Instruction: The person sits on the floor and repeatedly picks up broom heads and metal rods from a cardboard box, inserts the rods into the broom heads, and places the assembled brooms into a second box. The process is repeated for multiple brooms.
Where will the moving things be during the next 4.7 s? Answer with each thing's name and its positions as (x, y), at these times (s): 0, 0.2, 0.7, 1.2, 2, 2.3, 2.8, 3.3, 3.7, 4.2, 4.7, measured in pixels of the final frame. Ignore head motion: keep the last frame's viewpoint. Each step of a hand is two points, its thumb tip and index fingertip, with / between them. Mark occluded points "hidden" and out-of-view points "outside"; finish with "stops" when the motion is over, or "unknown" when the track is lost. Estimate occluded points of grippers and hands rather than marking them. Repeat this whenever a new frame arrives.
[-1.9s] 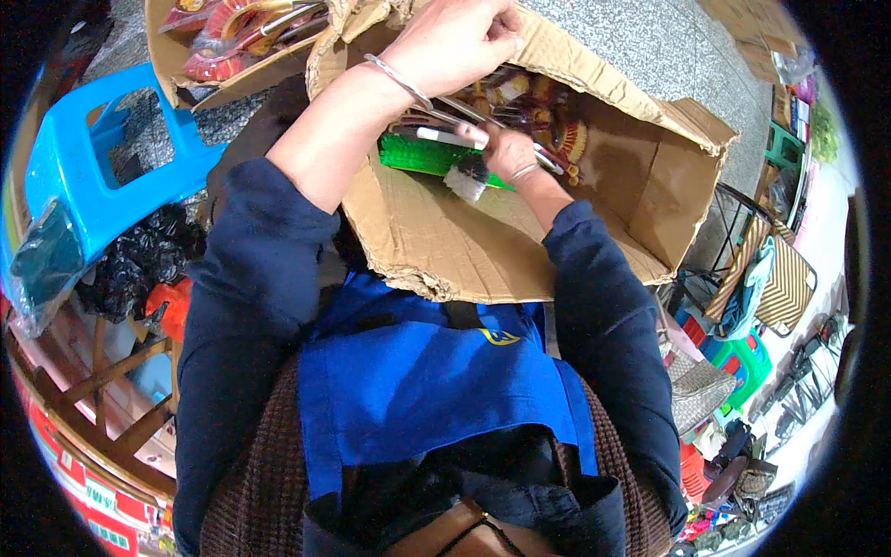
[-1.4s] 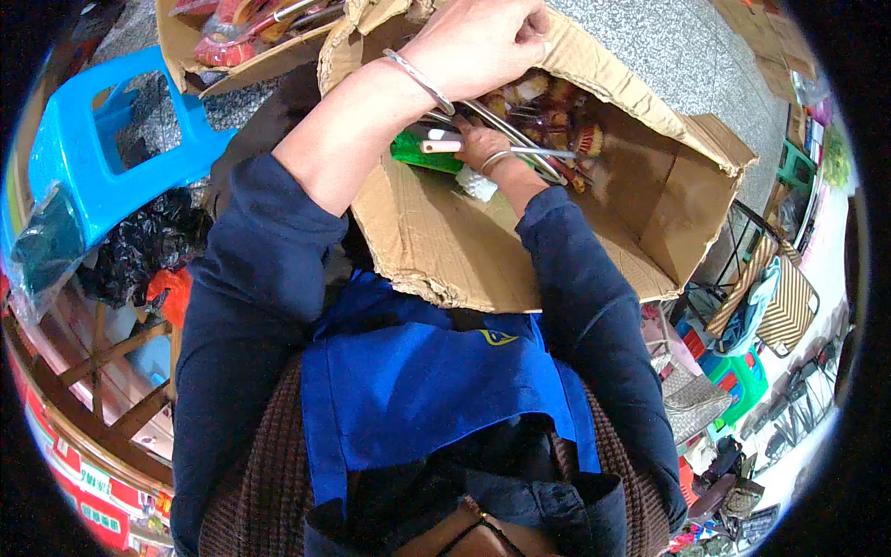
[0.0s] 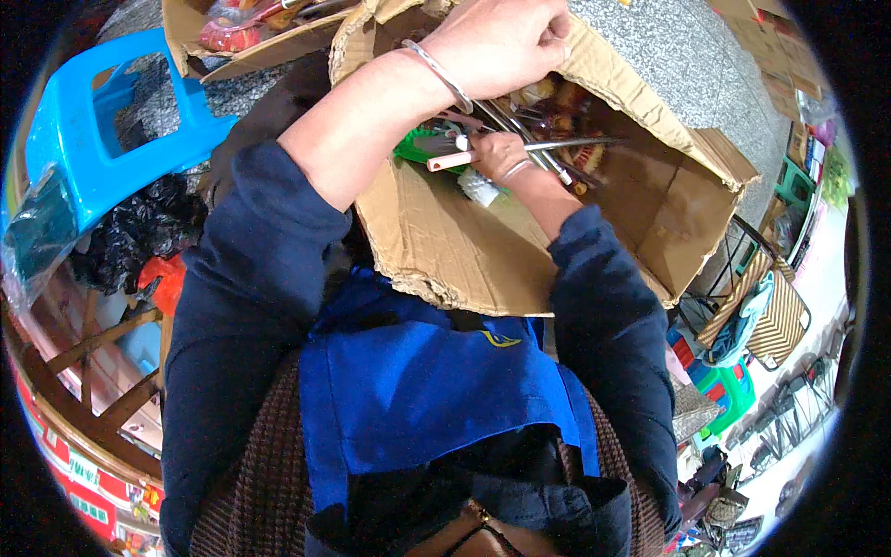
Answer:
white brush with grey bristles and tag: (443, 143) (489, 151) (686, 147) (712, 140) (619, 18) (691, 93) (709, 504) (525, 355) (519, 343) hidden hidden
metal rod with pink grip: (512, 150) (545, 164) (731, 213) (746, 208) (623, 126) (709, 229) (684, 520) (483, 383) (479, 385) (655, 331) (543, 174)
left hand: (559, 47)/(547, 33) (563, 46)/(550, 32) (566, 93)/(573, 78) (591, 165)/(609, 117) (618, 82)/(629, 45) (615, 90)/(632, 75) outside outside outside (564, 59)/(581, 51) (580, 112)/(598, 87)
right hand: (473, 154)/(477, 153) (510, 165)/(515, 160) (767, 190)/(768, 183) (804, 176)/(799, 191) (544, 118)/(606, 69) (650, 209)/(690, 163) (704, 486)/(707, 497) (481, 385)/(487, 387) (482, 381)/(490, 382) (646, 318)/(651, 319) (476, 171)/(482, 136)

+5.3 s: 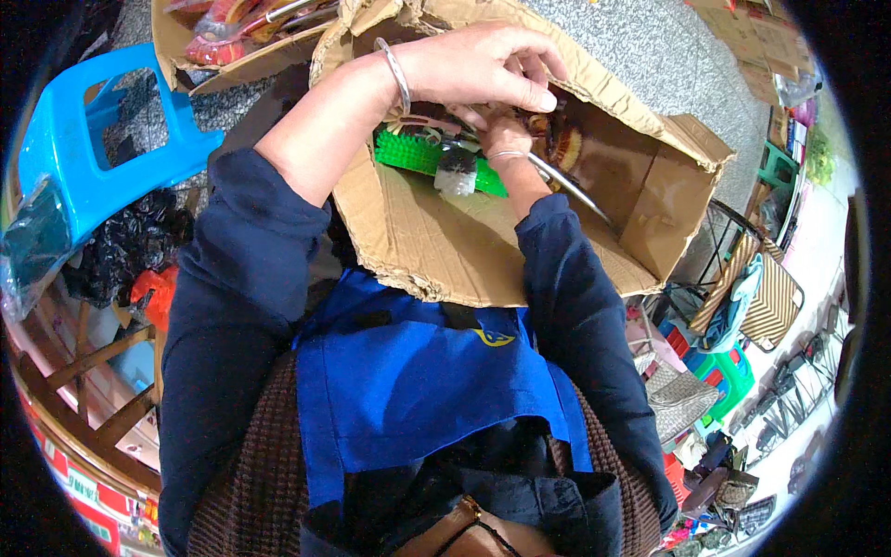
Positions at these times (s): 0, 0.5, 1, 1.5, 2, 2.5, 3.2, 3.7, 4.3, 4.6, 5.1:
metal rod with pink grip: (536, 160) (539, 158) (568, 189) (680, 174) (757, 223) (754, 231) (594, 325) (532, 305) hidden hidden hidden
metal rod with red grip and yellow cap: (480, 128) (471, 124) (513, 159) (578, 143) (593, 108) (568, 80) (479, 14) (462, 130) (432, 162) (451, 163) (615, 178)
left hand: (549, 106)/(558, 81) (553, 52)/(568, 34) (509, 84)/(541, 70) (528, 143)/(532, 127) (527, 127)/(531, 115) (529, 112)/(533, 101) (489, 54)/(503, 30) (440, 103)/(447, 67) (449, 164)/(446, 122) (502, 184)/(501, 161) (609, 231)/(613, 208)
right hand: (473, 120)/(485, 109) (493, 139)/(496, 136) (542, 200)/(532, 170) (648, 148)/(622, 125) (748, 187)/(740, 125) (789, 191)/(773, 145) (587, 318)/(586, 325) (521, 300)/(521, 306) (531, 304)/(538, 290) (592, 217)/(605, 201) (597, 227)/(613, 173)

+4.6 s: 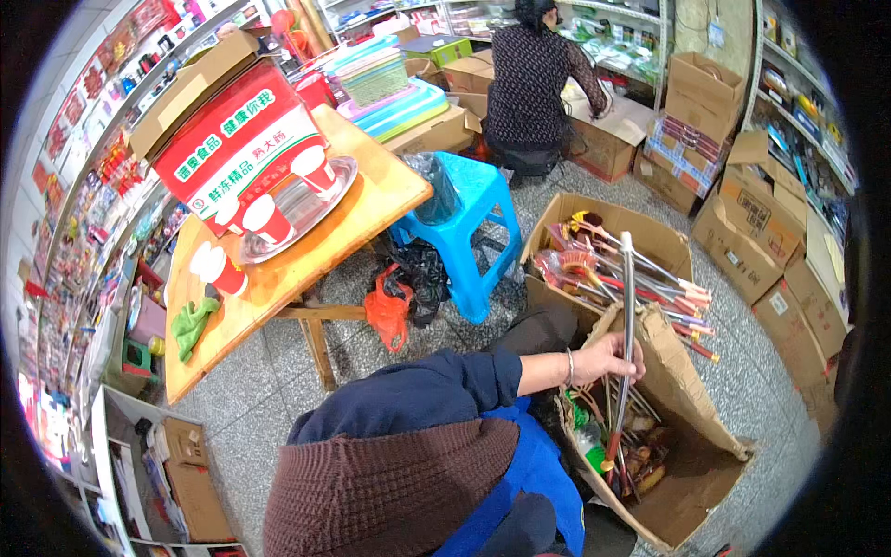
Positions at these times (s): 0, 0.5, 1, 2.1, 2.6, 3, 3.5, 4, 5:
metal rod with red grip and yellow cap: (628, 348) (678, 401) (716, 488) (709, 497) (713, 492) (707, 497) (722, 469) (718, 417) (635, 463)
wrapped red and yellow broom head: hidden hidden hidden hidden hidden (632, 421) (686, 433) (688, 408) (637, 297)
left hand: (636, 372)/(639, 364) (666, 430)/(672, 417) (617, 436)/(625, 428) (627, 408)/(632, 393) (612, 420)/(619, 413) (620, 405)/(621, 402) (641, 445)/(657, 445) (654, 435)/(696, 379) (623, 278)/(643, 286)
right hand: (641, 513)/(656, 507) (659, 439)/(678, 419) (716, 468)/(714, 468) (718, 482)/(713, 482) (718, 475)/(714, 476) (714, 479)/(711, 480) (702, 455)/(713, 439) (688, 409)/(720, 389) (613, 506)/(625, 500)

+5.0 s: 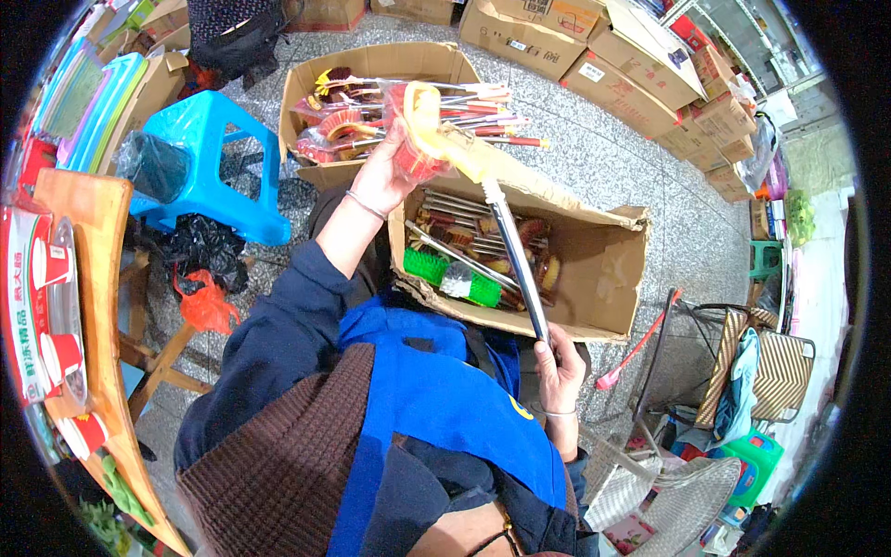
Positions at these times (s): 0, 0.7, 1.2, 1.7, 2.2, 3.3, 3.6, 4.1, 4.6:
metal rod with red grip and yellow cap: (529, 292) (544, 295) (556, 298) (540, 311) (581, 306) (565, 304) (538, 304) (548, 303) (561, 303)
wrapped red and yellow broom head: (422, 131) (415, 126) (424, 134) (475, 131) (518, 108) (494, 134) (491, 126) stops
left hand: (392, 122)/(424, 115) (387, 117)/(412, 109) (405, 130)/(419, 119) (462, 130)/(471, 116) (490, 116)/(511, 98) (502, 141)/(500, 124) (503, 141)/(502, 124) (500, 138)/(497, 119) (498, 135)/(490, 117)
right hand: (539, 345)/(546, 329) (556, 340)/(570, 318) (567, 340)/(585, 321) (541, 351)/(549, 331) (579, 338)/(595, 319) (560, 317)/(576, 305) (538, 322)/(534, 314) (540, 313)/(552, 302) (557, 315)/(574, 301)

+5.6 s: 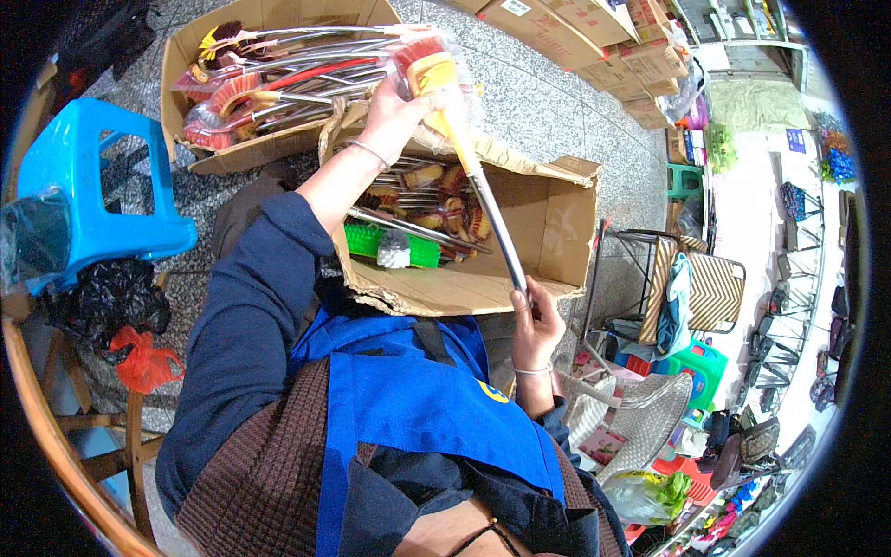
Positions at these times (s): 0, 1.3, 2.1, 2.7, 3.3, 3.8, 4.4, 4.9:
metal rod with red grip and yellow cap: (518, 278) (493, 296) (498, 286) (484, 99) (404, 87) hidden hidden hidden
wrapped red and yellow broom head: (434, 81) (446, 87) (444, 86) (285, 25) (258, 69) hidden hidden hidden
metal rod with red grip and yellow cap: hidden hidden hidden hidden (402, 216) (415, 231) (427, 231) (454, 229)
left hand: (447, 98)/(434, 69) (457, 110)/(446, 72) (451, 100)/(433, 59) (456, 153)/(448, 138) (444, 134)/(440, 122) (439, 126)/(436, 120) (441, 130)/(436, 123) (434, 134)/(433, 125)
right hand: (516, 292)/(528, 280) (504, 315)/(484, 329) (498, 320)/(493, 322) (494, 110)/(509, 101) (444, 215)/(435, 211) (377, 232)/(379, 219) (364, 228)/(368, 223) (390, 201)/(402, 196)

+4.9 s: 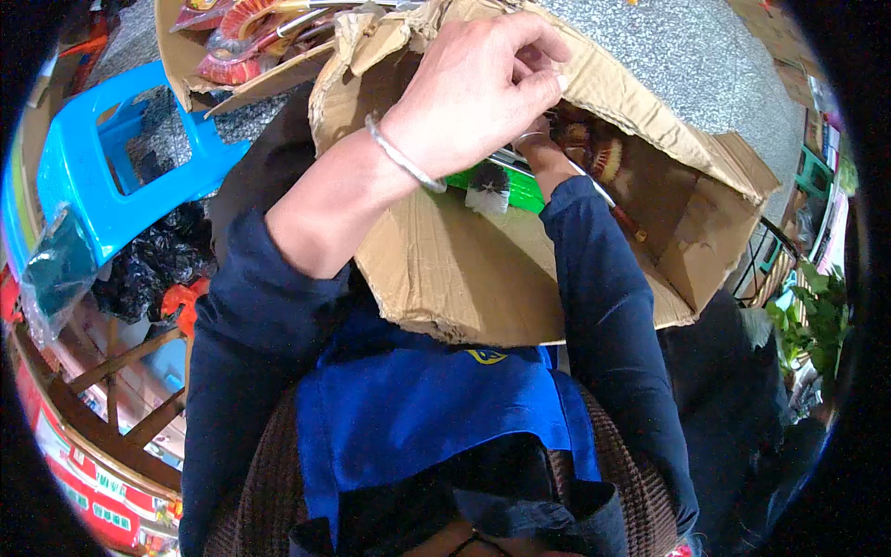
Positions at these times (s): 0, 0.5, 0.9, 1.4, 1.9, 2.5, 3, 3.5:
metal rod with red grip and yellow cap: (571, 167) (564, 170) (607, 148) (663, 227) (699, 278) (673, 184) (735, 188) (666, 213)
wrapped red and yellow broom head: hidden hidden hidden (576, 197) (601, 130) (570, 53) (533, 42) (501, 10)
left hand: (561, 82)/(560, 61) (562, 75)/(559, 57) (565, 74)/(564, 56) (609, 82)/(615, 69) (608, 121)/outside (601, 31)/outside (529, 18)/outside outside
right hand: (493, 118)/(509, 110) (480, 115)/(500, 107) (491, 124)/(514, 107) (609, 259)/(617, 199) (637, 188)/(641, 198) (585, 140)/(612, 118) (682, 141)/(702, 135) (635, 219)/(659, 175)

